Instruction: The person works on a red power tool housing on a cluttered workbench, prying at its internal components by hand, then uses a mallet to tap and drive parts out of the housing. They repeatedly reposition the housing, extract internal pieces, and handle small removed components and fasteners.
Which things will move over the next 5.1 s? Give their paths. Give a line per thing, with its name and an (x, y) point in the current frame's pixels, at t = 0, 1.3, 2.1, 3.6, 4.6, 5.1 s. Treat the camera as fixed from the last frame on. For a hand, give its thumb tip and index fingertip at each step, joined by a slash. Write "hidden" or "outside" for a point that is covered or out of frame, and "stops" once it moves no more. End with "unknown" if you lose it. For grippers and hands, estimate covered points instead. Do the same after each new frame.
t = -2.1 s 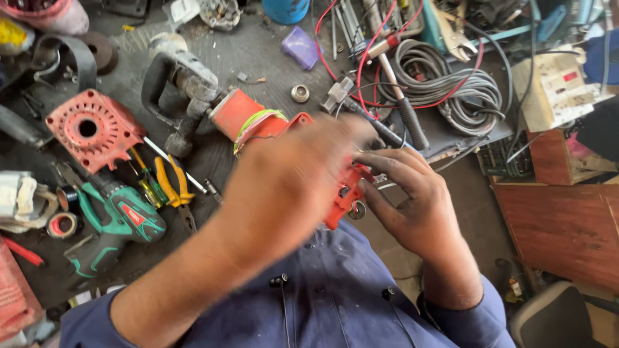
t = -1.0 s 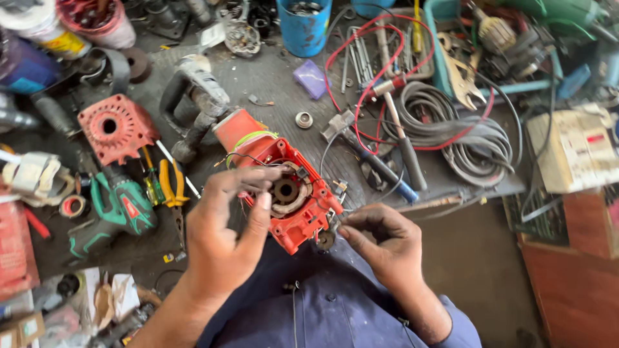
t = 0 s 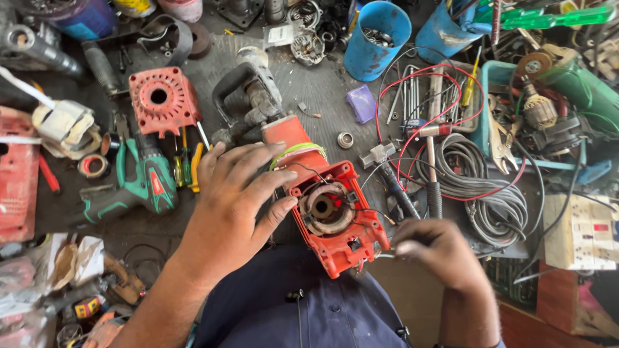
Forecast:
red power tool housing: (311, 184) (309, 169) (309, 180) (301, 165) (292, 160) (332, 177)
left hand: (293, 203)/(286, 177) (307, 209)/(297, 210) (272, 223)/(267, 217) (328, 208)/(337, 196) (333, 207)/(334, 203) (368, 281)/(376, 242)
right hand: (391, 240)/(386, 238) (309, 197)/(314, 171) (358, 184)/(363, 177) (363, 232)/(365, 213) (374, 244)/(380, 220) (369, 266)/(379, 262)

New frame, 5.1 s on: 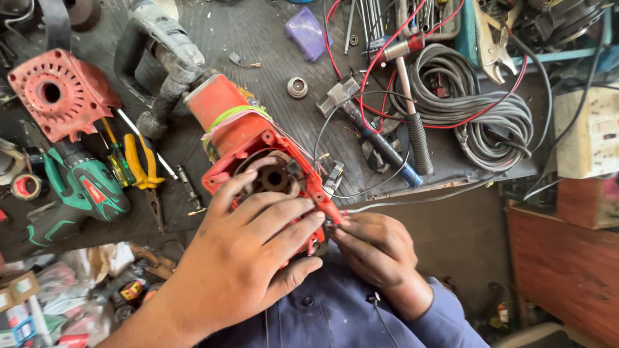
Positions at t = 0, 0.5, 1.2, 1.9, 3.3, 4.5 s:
black and white switch assembly: (334, 178) (334, 178) (334, 177) hidden (369, 203) (356, 238)
left hand: (317, 263)/(318, 217) (312, 239)/(314, 195) (281, 300)/(273, 275) (277, 325)/(277, 315) (357, 252)/(347, 215) (389, 246)/(330, 233)
right hand: (334, 233)/(339, 229) (326, 230)/(328, 216) (350, 196)/(347, 187) (353, 178)/(363, 193) (363, 213)/(365, 191) (342, 197)/(341, 196)

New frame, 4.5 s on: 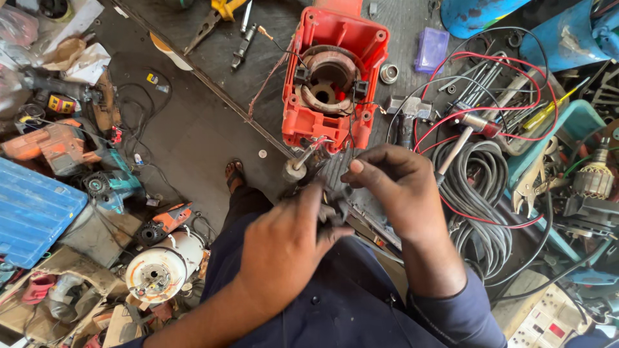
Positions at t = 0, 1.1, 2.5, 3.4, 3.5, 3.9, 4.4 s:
black and white switch assembly: (332, 205) (312, 122) (325, 127) (327, 127) (332, 127) (329, 137) (340, 160)
left hand: (348, 236)/(317, 181) (317, 148)/(309, 77) (334, 163)/(312, 110) (347, 162)/(315, 116) (345, 163)/(314, 116) (342, 174)/(317, 101) (352, 206)/(333, 137)
right hand: (356, 165)/(353, 166) (363, 163)/(339, 149) (343, 144)/(356, 125) (348, 130)/(348, 126) (350, 129)/(349, 125) (360, 145)/(355, 125) (370, 126)/(347, 110)

